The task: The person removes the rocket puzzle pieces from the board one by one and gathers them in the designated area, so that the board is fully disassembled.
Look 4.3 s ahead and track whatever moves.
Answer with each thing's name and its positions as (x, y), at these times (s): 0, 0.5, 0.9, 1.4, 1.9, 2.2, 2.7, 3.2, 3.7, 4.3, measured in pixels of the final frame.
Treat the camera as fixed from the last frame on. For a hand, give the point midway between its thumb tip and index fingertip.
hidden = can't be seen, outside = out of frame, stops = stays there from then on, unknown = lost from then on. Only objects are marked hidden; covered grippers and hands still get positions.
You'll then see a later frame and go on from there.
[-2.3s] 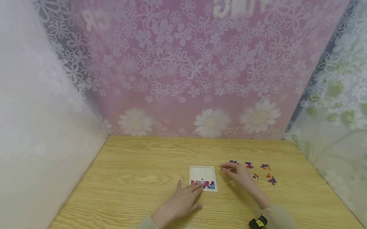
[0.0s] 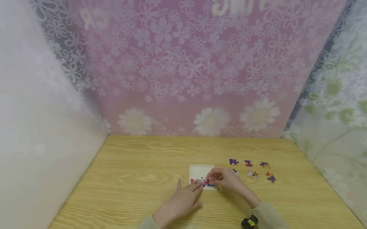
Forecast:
red and blue puzzle piece: (210, 183) (212, 173) (216, 170) (229, 171) (244, 172) (253, 174) (269, 182) (275, 188) stops
right hand: (213, 180) (214, 169) (219, 167) (232, 166) (246, 167) (255, 168) (270, 177) (276, 186) (278, 187) (277, 176)

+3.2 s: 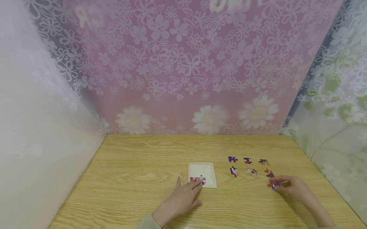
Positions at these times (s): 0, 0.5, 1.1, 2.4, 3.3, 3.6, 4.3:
left hand: (206, 193) (206, 192) (206, 190) (199, 191) (199, 191) unknown
right hand: (275, 183) (276, 184) (276, 173) (220, 166) (205, 173) stops

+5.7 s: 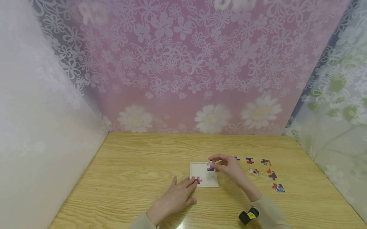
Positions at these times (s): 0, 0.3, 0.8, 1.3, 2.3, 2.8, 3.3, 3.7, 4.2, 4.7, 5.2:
white and purple puzzle piece: (211, 166) (220, 166) (240, 170) (254, 176) (258, 184) stops
right hand: (213, 162) (222, 162) (243, 164) (256, 172) (259, 177) (253, 166) (237, 164) (227, 164) (213, 169) (205, 172) (203, 174)

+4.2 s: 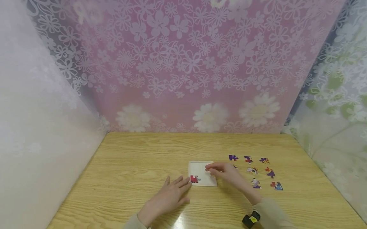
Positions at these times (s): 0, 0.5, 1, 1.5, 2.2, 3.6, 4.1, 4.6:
red and pink puzzle piece: (194, 179) (194, 179) (194, 179) (194, 179) (194, 178) (222, 168) (235, 175) (236, 181)
right hand: (211, 168) (203, 172) (201, 174) (199, 174) (198, 174) (227, 165) (239, 173) (241, 179)

